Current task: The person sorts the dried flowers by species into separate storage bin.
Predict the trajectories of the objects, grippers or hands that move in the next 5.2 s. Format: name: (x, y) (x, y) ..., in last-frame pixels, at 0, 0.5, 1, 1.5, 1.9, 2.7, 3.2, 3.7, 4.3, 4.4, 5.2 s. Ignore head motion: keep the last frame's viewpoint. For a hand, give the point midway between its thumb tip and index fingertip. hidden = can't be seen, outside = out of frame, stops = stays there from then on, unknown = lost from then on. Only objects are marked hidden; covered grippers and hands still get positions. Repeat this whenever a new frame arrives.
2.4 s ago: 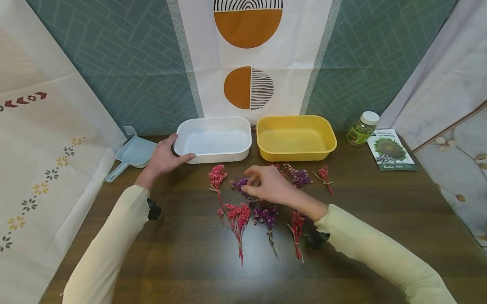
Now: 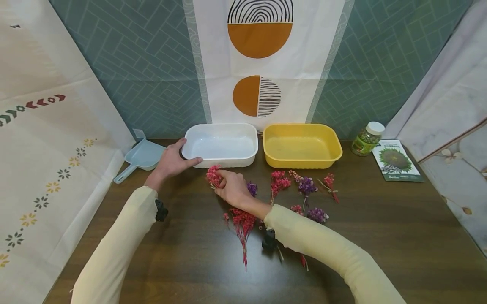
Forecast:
red dried flower bunch: (214, 177) (214, 170) (217, 158) (215, 149) (213, 144) (209, 138) (210, 141) (205, 152) stops
right hand: (212, 180) (213, 174) (217, 164) (216, 154) (214, 148) (210, 143) (213, 145) (219, 141) (238, 142) (243, 144) (272, 169)

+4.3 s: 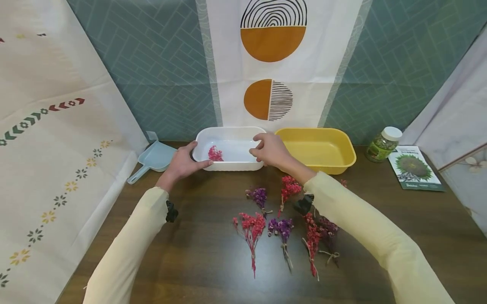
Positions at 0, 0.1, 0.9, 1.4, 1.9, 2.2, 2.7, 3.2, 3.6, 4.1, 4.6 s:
right hand: (249, 145) (254, 148) (282, 173) (288, 185) (283, 189) (283, 190) (282, 192) (284, 192) (283, 190) (282, 190) (277, 192)

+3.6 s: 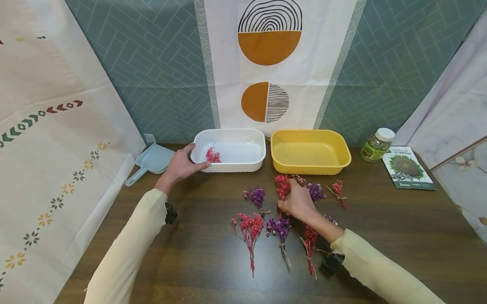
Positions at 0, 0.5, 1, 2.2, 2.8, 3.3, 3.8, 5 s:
red dried flower bunch with pale sprig: (283, 187) (283, 185) (280, 186) (257, 162) (246, 151) (240, 144) (237, 142) (225, 149)
right hand: (281, 191) (279, 190) (275, 192) (257, 169) (246, 158) (240, 151) (237, 146) (228, 149)

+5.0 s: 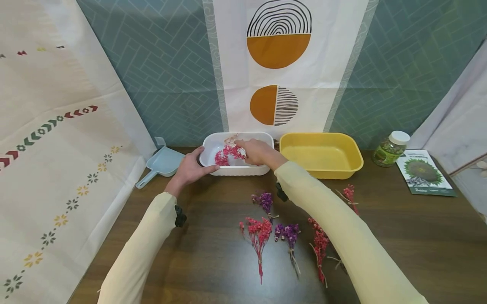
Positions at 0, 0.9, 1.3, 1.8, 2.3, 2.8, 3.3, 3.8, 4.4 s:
right hand: (237, 152) (241, 149) (253, 155) (282, 158) (306, 166) (333, 174) (354, 188) (353, 197) (353, 199)

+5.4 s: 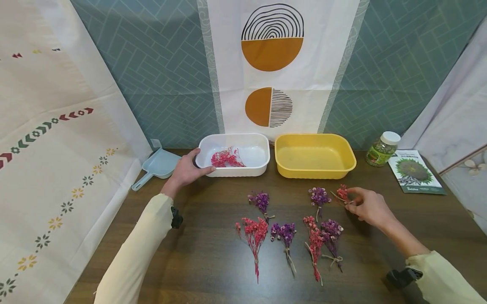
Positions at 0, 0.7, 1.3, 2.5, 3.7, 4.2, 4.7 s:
small red dried flower sprig: (342, 194) (342, 189) (328, 182) (276, 156) (247, 146) (253, 158) (253, 158)
right hand: (345, 200) (344, 195) (329, 185) (278, 160) (249, 147) (247, 149) (248, 146)

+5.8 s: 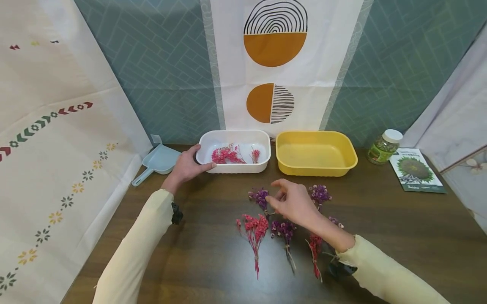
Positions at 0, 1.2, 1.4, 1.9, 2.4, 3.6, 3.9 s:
large red dried flower bunch: (256, 231) (256, 231) (254, 230) (254, 230) (253, 230) (250, 210) (255, 196)
right hand: (266, 193) (253, 240) (252, 240) (252, 238) (253, 238) (254, 218) (258, 204)

